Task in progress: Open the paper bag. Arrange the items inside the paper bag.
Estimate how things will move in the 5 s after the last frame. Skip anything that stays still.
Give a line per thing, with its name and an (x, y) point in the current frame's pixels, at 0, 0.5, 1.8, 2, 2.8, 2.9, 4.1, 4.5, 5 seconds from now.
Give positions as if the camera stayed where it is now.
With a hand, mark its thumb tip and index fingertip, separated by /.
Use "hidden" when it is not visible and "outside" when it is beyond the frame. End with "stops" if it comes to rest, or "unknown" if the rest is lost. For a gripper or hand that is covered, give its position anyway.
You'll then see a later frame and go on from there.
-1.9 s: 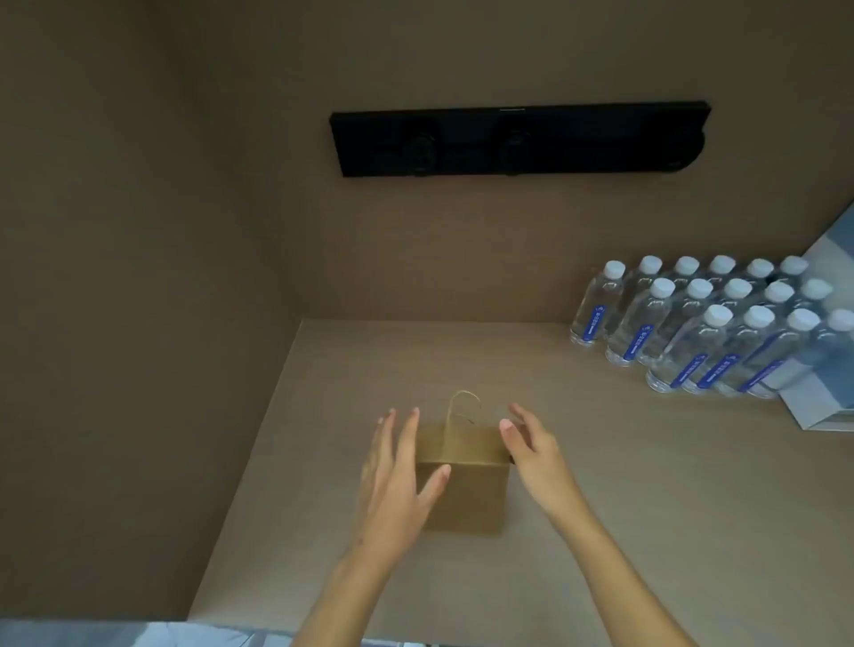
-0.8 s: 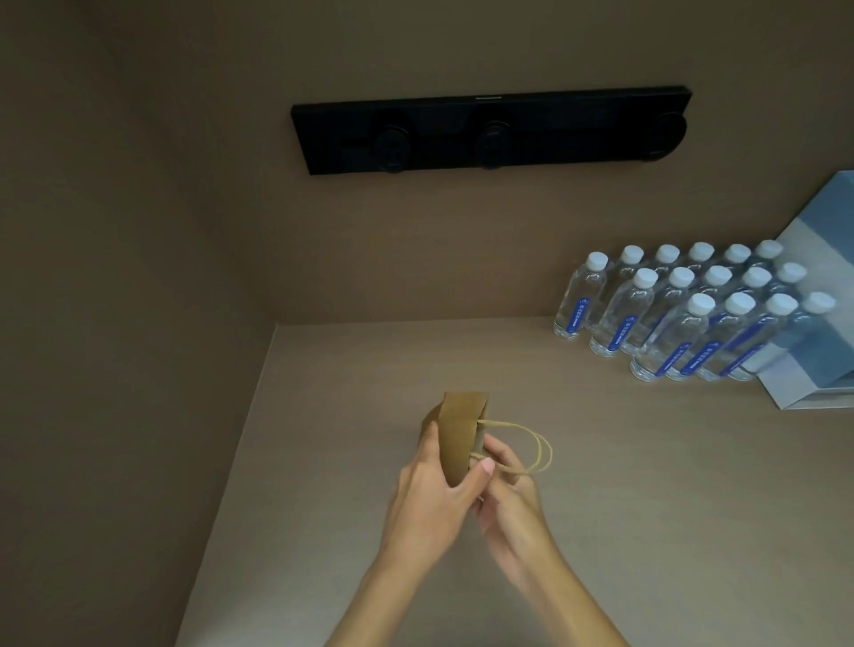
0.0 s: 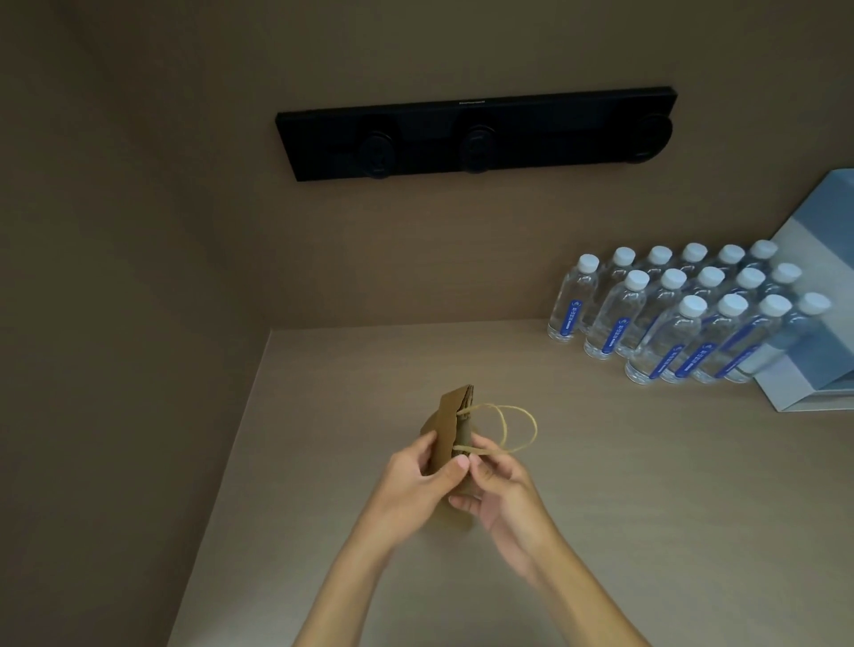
brown paper bag: (451, 451) (454, 451) (447, 497) (445, 492) (438, 483) (442, 477) (450, 490) (467, 487) (475, 484)
white paper cup: hidden hidden (437, 491) (437, 491) (437, 491) (437, 491) (437, 491) (452, 506) (440, 501)
left hand: (466, 460)/(462, 435) (436, 460)/(454, 432) (394, 473)/(372, 501) (372, 459)/(366, 477) (429, 418)/(404, 397) (425, 441)/(401, 413) (410, 524)/(407, 441) (424, 520)/(422, 439) (429, 517)/(429, 439)
right hand: (465, 460)/(457, 433) (456, 451)/(444, 457) (512, 521)/(487, 481) (525, 536)/(505, 479) (478, 464)/(462, 476) (475, 466)/(473, 493) (500, 474)/(489, 485) (485, 501)/(461, 485) (460, 497)/(460, 503)

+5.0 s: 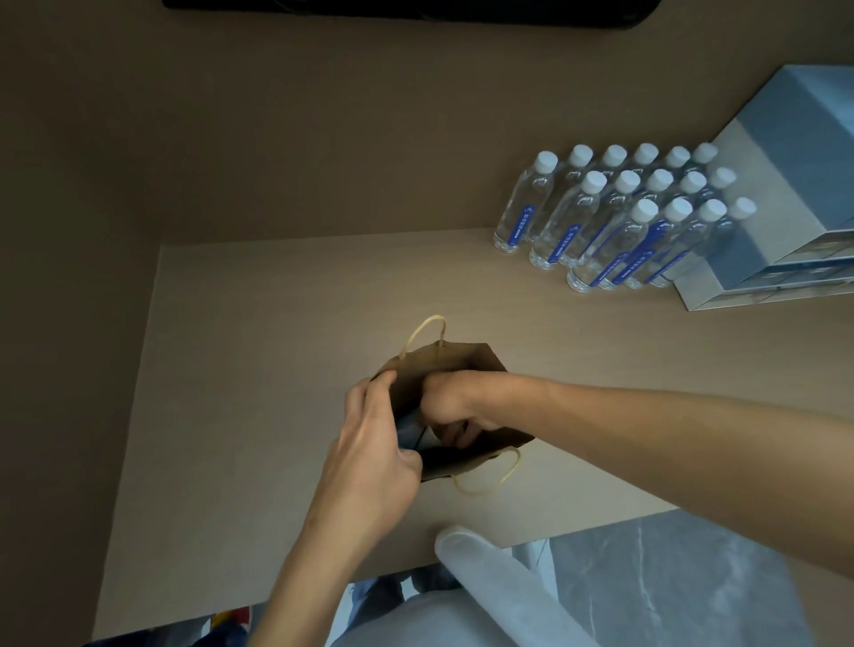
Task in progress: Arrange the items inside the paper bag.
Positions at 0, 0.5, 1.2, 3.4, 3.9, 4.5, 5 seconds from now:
white paper cup: (416, 431) hidden hidden hidden hidden (455, 392) (444, 403)
right hand: (425, 419)/(424, 424) (415, 434)/(412, 433) (415, 415)/(401, 407) unknown

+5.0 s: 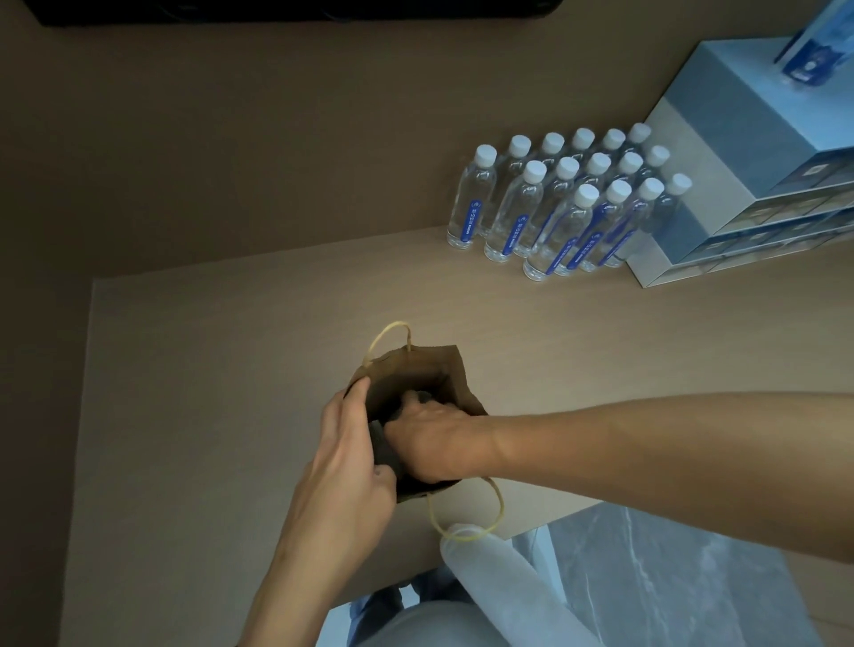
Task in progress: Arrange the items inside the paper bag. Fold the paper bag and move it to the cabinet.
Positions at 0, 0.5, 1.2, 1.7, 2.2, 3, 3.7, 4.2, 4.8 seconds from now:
brown paper bag: (416, 420) (416, 425) (416, 423) (417, 414) (426, 415) (430, 411) (436, 428) (424, 420) (421, 418)
white paper cup: (404, 413) (394, 427) (396, 433) (405, 451) (414, 467) (408, 451) (405, 449) (405, 449) hidden
thin black straw: hidden (421, 404) (384, 433) hidden hidden hidden (422, 450) (422, 450) hidden
left hand: (375, 465)/(367, 371) (379, 462)/(374, 370) (377, 464)/(367, 373) (377, 464)/(369, 373) (386, 457)/(378, 369) (386, 448)/(380, 364) (379, 442)/(391, 369) (327, 478)/(312, 378) (410, 436)/(380, 384)
right hand: (411, 461)/(405, 439) (418, 474)/(414, 476) (417, 476)/(418, 480) (415, 440)/(402, 434) (431, 437)/(409, 427) (417, 448)/(411, 435) (430, 419)/(432, 425) (504, 471)/(494, 369) (460, 429)/(455, 353)

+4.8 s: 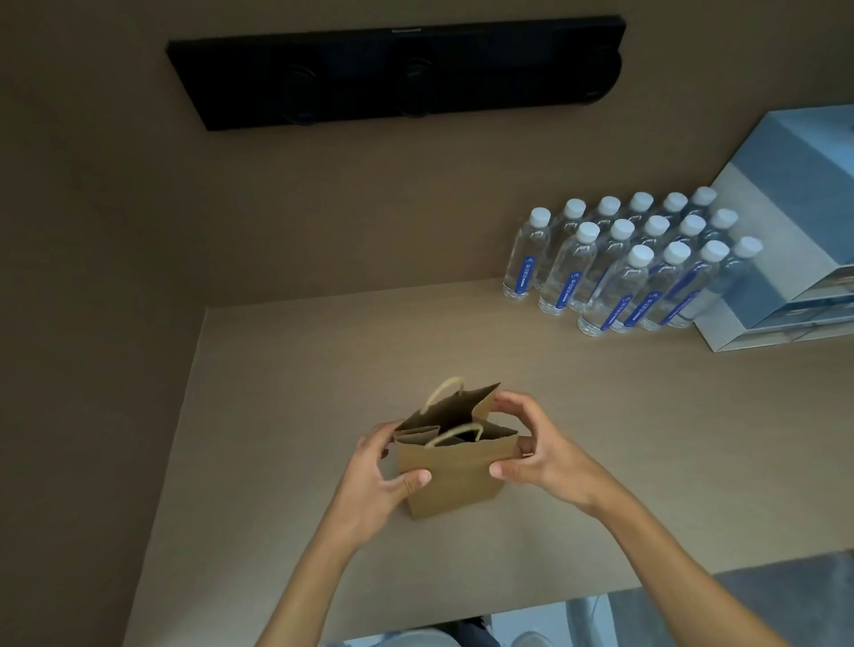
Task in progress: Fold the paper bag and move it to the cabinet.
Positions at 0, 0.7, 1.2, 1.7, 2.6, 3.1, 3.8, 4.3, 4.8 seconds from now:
brown paper bag: (454, 456) (441, 451) (441, 454) (440, 457) outside outside outside outside outside
left hand: (440, 471)/(418, 418) (394, 436)/(395, 434) (416, 453)/(402, 410) (404, 444)/(398, 452) outside outside outside outside outside
right hand: (489, 472)/(492, 398) (487, 420)/(472, 418) (462, 448)/(466, 413) (470, 446)/(480, 452) outside outside outside outside outside

